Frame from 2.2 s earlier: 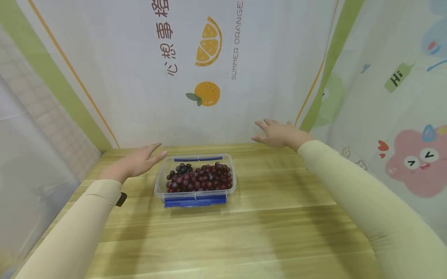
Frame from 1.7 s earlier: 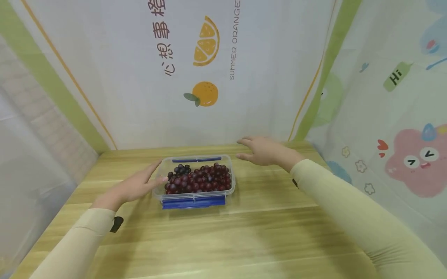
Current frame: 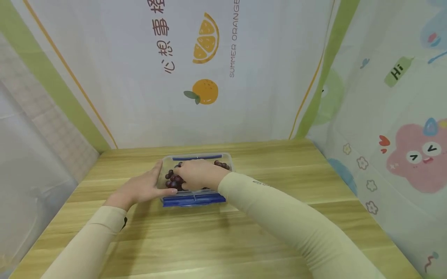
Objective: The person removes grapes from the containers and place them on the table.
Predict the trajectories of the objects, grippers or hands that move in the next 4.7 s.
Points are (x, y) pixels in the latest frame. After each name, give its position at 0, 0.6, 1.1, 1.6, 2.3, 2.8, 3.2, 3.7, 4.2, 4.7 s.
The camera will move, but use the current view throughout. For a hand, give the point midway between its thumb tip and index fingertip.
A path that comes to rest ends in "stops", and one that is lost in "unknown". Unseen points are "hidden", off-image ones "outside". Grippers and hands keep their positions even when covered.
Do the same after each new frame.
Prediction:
bunch of red-purple grapes: (189, 185) (190, 183) (190, 183) (190, 181) (194, 174) (201, 168) (209, 161) (222, 137) (243, 135) (249, 152)
right hand: (176, 183) (178, 180) (179, 179) (183, 177) (189, 164) (194, 158) (198, 148) (214, 125) (238, 127) (245, 143)

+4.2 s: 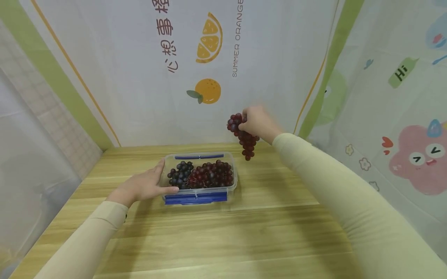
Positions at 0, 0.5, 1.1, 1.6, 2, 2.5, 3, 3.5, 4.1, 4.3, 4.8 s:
bunch of red-purple grapes: (244, 134) (250, 151) (259, 161) stops
right hand: (241, 126) (247, 143) (256, 150) (254, 156) (257, 159) (253, 156) (241, 147) (213, 159) (208, 176) stops

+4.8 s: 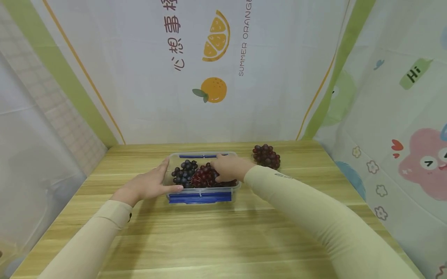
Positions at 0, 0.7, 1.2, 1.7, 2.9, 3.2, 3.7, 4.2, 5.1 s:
bunch of dark red grapes: (226, 181) (226, 181) (224, 177) (224, 170) (251, 136) (266, 128) (296, 134) (317, 146) (313, 164)
right hand: (211, 175) (212, 174) (213, 170) (212, 162) (243, 123) (259, 115) (290, 122) (313, 135) (311, 153)

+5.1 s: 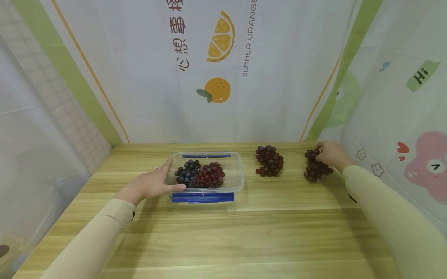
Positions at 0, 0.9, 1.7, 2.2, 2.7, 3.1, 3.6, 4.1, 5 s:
right hand: (315, 154) (305, 163) (297, 149) (263, 142) (245, 142) (233, 145) (217, 157) (206, 173) (208, 179)

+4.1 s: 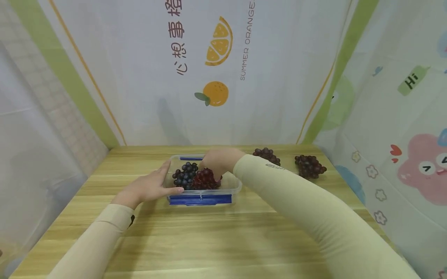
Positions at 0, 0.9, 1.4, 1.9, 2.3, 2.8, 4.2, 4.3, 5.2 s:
bunch of bright red grapes: (206, 179) (206, 181) (206, 181) (207, 181) (207, 180) (208, 180) (211, 168) (207, 168) (229, 144)
right hand: (204, 176) (206, 182) (208, 182) (208, 181) (207, 180) (207, 181) (210, 162) (208, 164) (231, 139)

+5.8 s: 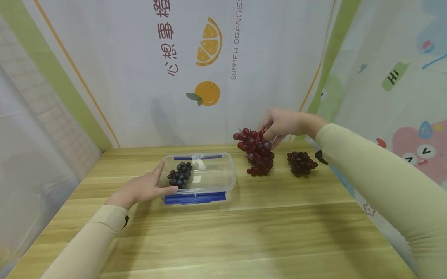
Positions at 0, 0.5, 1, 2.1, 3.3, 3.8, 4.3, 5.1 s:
bunch of bright red grapes: (256, 148) (260, 168) (275, 192) (256, 199) (265, 201) stops
right hand: (260, 141) (267, 160) (276, 182) (247, 198) (256, 180) (243, 167) (208, 164) (180, 182)

